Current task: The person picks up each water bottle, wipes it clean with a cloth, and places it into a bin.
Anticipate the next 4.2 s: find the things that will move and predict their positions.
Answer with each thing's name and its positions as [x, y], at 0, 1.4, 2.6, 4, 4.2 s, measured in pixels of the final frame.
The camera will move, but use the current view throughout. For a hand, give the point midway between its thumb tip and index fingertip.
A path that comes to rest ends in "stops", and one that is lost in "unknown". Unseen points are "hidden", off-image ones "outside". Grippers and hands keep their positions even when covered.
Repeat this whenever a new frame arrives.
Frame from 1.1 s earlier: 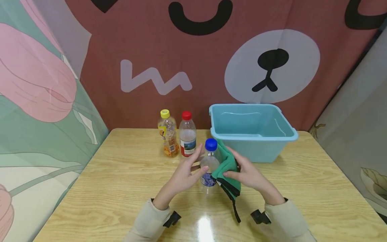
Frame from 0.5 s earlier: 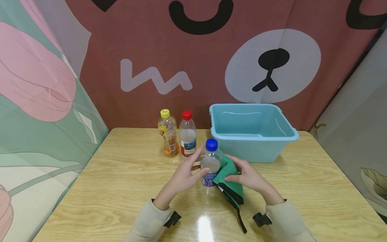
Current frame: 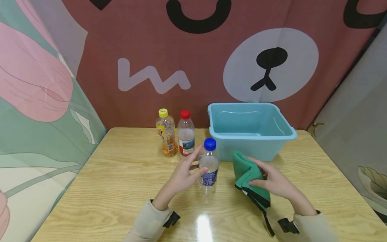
green cloth with black trim: [250, 179] [281, 198] [283, 203] stops
right hand: [247, 170] [271, 190] [278, 178] [292, 134] [291, 134]

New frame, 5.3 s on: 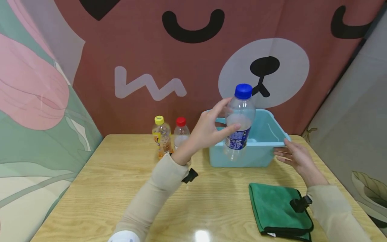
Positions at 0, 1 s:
clear bottle with blue cap: [239, 122] [249, 101]
left hand: [238, 112] [252, 88]

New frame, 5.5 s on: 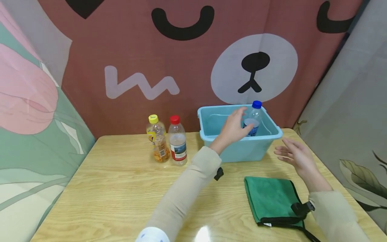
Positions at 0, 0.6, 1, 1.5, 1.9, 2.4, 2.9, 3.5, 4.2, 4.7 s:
green cloth with black trim: [273, 200] [273, 200] [273, 200] [273, 200] [273, 200] [273, 199] [272, 198] [269, 191] [266, 182] [254, 176]
left hand: [253, 116] [253, 135] [243, 146] [227, 154] [217, 160] [202, 164] [188, 160] [172, 154] [157, 147] [151, 136]
right hand: [285, 140] [282, 151] [278, 158] [270, 172] [266, 189] [268, 202] [266, 202] [270, 196] [266, 183] [254, 175]

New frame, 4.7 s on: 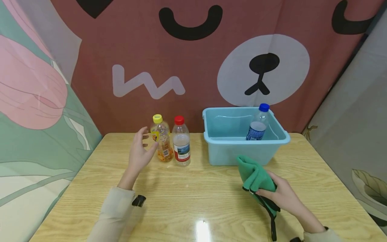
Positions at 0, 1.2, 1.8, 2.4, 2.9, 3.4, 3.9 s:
green cloth with black trim: [258, 182] [239, 179] [238, 179] [235, 178] [233, 177] [230, 170] [223, 165]
bottle with yellow cap and orange label: [161, 138] [161, 138] [156, 141] [159, 146] [164, 154] [176, 161] [188, 168]
left hand: [154, 135] [158, 128] [153, 130] [155, 136] [161, 143] [174, 151] [185, 158]
right hand: [258, 180] [242, 174] [241, 175] [239, 174] [238, 170] [236, 165] [227, 161]

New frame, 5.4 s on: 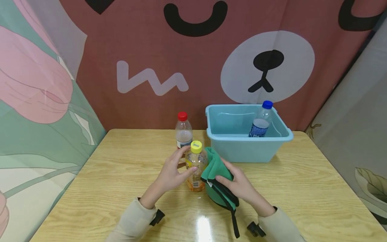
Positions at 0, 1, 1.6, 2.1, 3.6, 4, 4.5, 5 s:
green cloth with black trim: [219, 177] [221, 183] [228, 173] [228, 168] [220, 180] [219, 183] [222, 180] [226, 171]
right hand: [218, 166] [221, 168] [232, 157] [232, 153] [219, 165] [217, 169] [222, 168] [228, 163]

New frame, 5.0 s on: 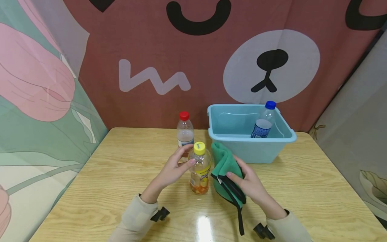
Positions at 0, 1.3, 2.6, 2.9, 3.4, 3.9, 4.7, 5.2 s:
green cloth with black trim: [227, 172] [219, 169] [219, 179] [219, 180] [224, 177] [225, 170] [220, 169] [219, 170]
right hand: [229, 164] [220, 164] [218, 172] [219, 173] [225, 170] [228, 164] [221, 164] [220, 165]

